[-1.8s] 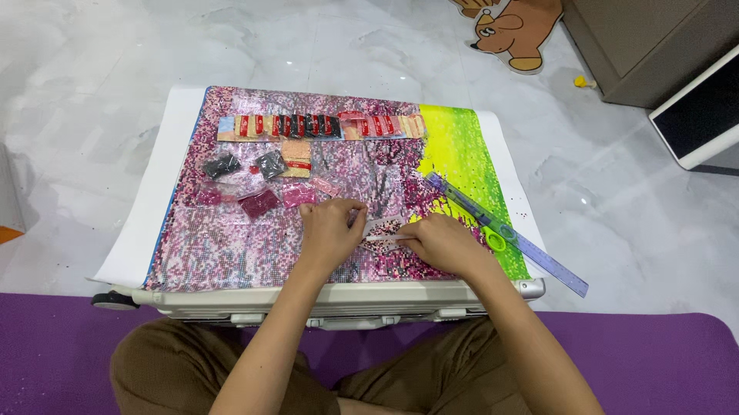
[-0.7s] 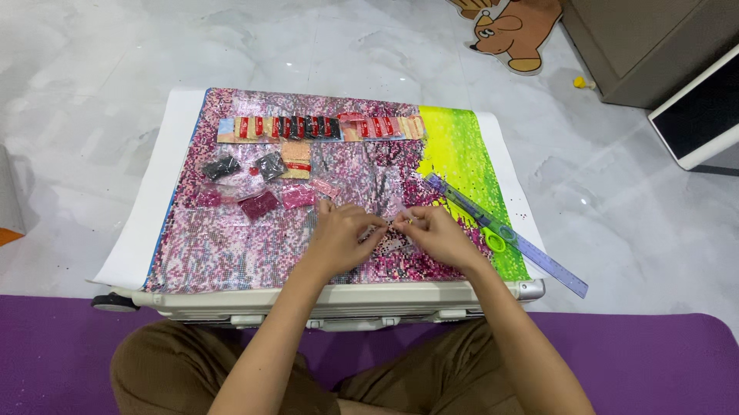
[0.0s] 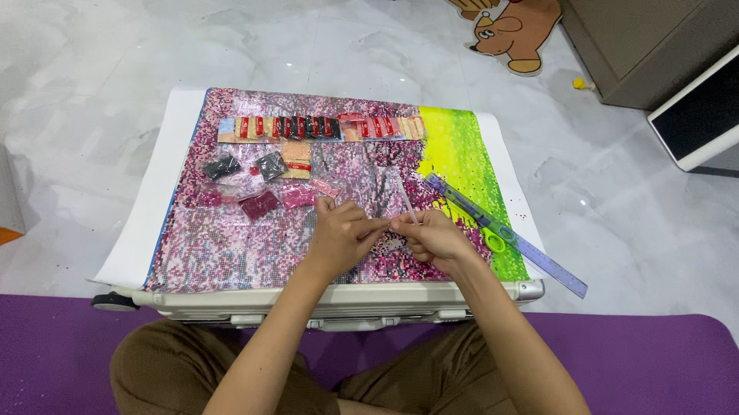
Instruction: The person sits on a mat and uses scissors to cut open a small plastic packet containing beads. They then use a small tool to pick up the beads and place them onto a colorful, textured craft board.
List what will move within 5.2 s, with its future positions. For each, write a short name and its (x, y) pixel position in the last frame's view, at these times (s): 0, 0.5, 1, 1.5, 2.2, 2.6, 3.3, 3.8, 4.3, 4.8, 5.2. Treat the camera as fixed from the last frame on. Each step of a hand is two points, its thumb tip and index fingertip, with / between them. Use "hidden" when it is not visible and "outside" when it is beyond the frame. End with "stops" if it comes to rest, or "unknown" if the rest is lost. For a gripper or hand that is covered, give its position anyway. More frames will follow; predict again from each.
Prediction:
right hand: (391, 226)/(392, 229) (389, 230)/(389, 229) (389, 228)/(392, 230) (385, 224)/(389, 228) (389, 219)/(385, 219) stops

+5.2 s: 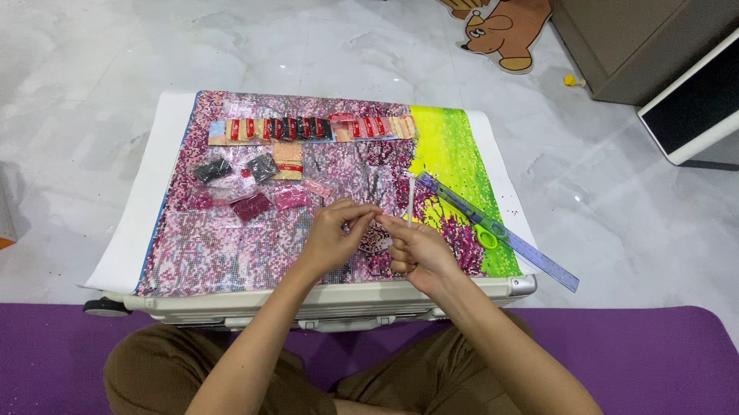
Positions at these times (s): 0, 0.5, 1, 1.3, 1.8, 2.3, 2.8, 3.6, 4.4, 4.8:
pale pink diamond painting pen: (411, 205) (413, 204) (407, 202) (416, 201) (419, 202) (413, 201) (420, 203) (415, 203) (411, 201) (429, 199)
left hand: (371, 216)/(380, 212) (371, 223)/(379, 215) (375, 227)/(380, 224) (375, 226)/(382, 221) (377, 227)/(383, 224) (376, 230)/(381, 224) (376, 231)/(382, 224) (381, 233)/(381, 230) (378, 227)/(376, 233) (380, 223)/(385, 216)
right hand: (384, 223)/(373, 220) (392, 224)/(376, 220) (392, 225)/(376, 229) (399, 223)/(381, 226) (401, 221)/(384, 227) (396, 222)/(377, 229) (401, 220)/(380, 226) (397, 222)/(378, 233) (389, 221)/(380, 231) (388, 211)/(390, 218)

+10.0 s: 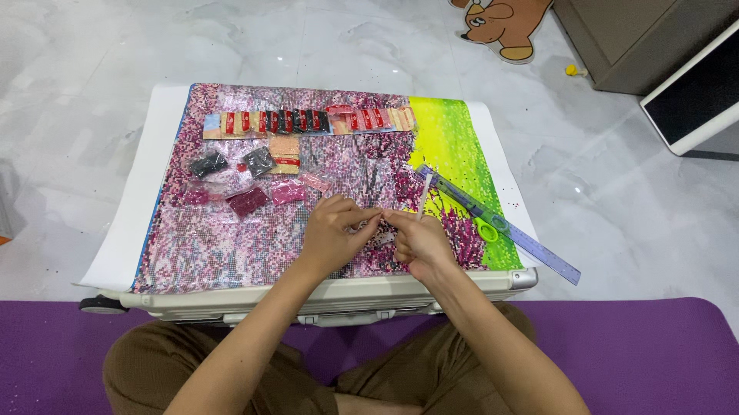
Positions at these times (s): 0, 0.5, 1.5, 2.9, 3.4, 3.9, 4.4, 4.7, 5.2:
pale pink diamond painting pen: (423, 199) (409, 195) (420, 197) (413, 197) (415, 206) (423, 206) (424, 211) (425, 214) (428, 217)
left hand: (378, 216)/(380, 213) (377, 218)/(378, 218) (374, 209)/(382, 206) (372, 209)/(382, 203) (373, 209)/(378, 202) (379, 210)/(388, 204) (384, 210)/(391, 202) (386, 217)/(394, 207) (387, 217)/(396, 208)
right hand: (385, 214)/(380, 215) (385, 220)/(375, 217) (387, 212)/(380, 205) (377, 199)/(379, 217) (380, 200)/(388, 219) (388, 205)/(392, 217) (391, 204)/(400, 227) (393, 205)/(405, 233) (397, 205)/(409, 237)

